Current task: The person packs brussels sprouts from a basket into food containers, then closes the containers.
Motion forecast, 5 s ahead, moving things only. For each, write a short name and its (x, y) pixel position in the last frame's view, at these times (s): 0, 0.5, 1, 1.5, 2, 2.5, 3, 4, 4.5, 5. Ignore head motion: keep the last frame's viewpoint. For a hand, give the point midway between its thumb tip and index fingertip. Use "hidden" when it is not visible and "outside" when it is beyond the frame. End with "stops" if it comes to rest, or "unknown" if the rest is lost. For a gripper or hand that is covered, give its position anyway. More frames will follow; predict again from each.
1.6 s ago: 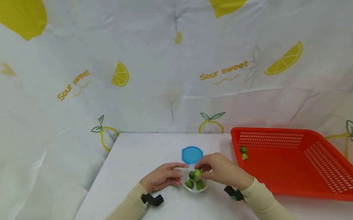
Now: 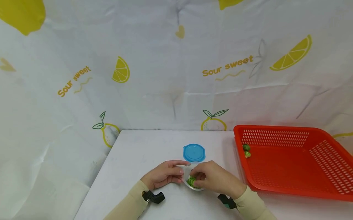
dark green brussels sprout: (247, 147) (247, 147) (247, 147) (247, 147) (247, 147) (245, 147) (246, 147) (243, 147) (210, 154) (194, 167)
right hand: (195, 183) (208, 176) (242, 154) (256, 145) (252, 146) (250, 148) (251, 147) (246, 149) (213, 157) (197, 168)

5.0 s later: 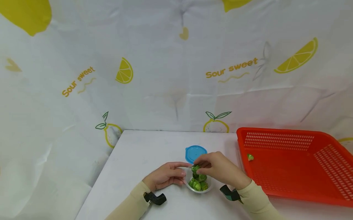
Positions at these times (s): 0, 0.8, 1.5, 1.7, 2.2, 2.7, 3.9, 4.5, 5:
dark green brussels sprout: (196, 169) (194, 174) stops
right hand: (199, 170) (197, 176) (195, 177) (196, 176) (213, 167) (246, 150) (254, 156) stops

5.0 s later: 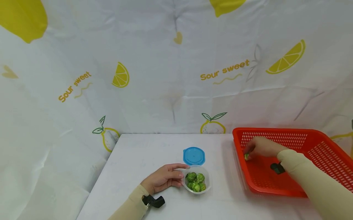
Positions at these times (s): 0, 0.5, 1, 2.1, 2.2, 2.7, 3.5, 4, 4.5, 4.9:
small pale brussels sprout: (247, 156) (254, 151) (251, 149) (201, 164) (200, 166) (198, 174) (198, 176) stops
left hand: (190, 172) (190, 172) (190, 171) (189, 171) (189, 171) (189, 171) (189, 171) (189, 171) (183, 159) (188, 154)
right hand: (251, 157) (257, 153) (255, 150) (205, 165) (203, 167) (202, 174) (202, 178) (201, 162) (207, 153) (209, 154)

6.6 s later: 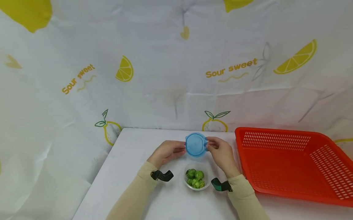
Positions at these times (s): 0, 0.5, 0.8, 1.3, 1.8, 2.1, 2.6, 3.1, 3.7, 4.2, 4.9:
blue plastic lid: (196, 144) (194, 149) (194, 154) (196, 167) (196, 172) (197, 173) (197, 174) (196, 175) (194, 170) stops
left hand: (190, 145) (185, 148) (185, 153) (187, 164) (188, 169) (189, 171) (190, 172) (189, 172) (188, 168) stops
right hand: (212, 141) (211, 150) (212, 157) (214, 167) (213, 168) (212, 170) (211, 171) (212, 171) (209, 168) stops

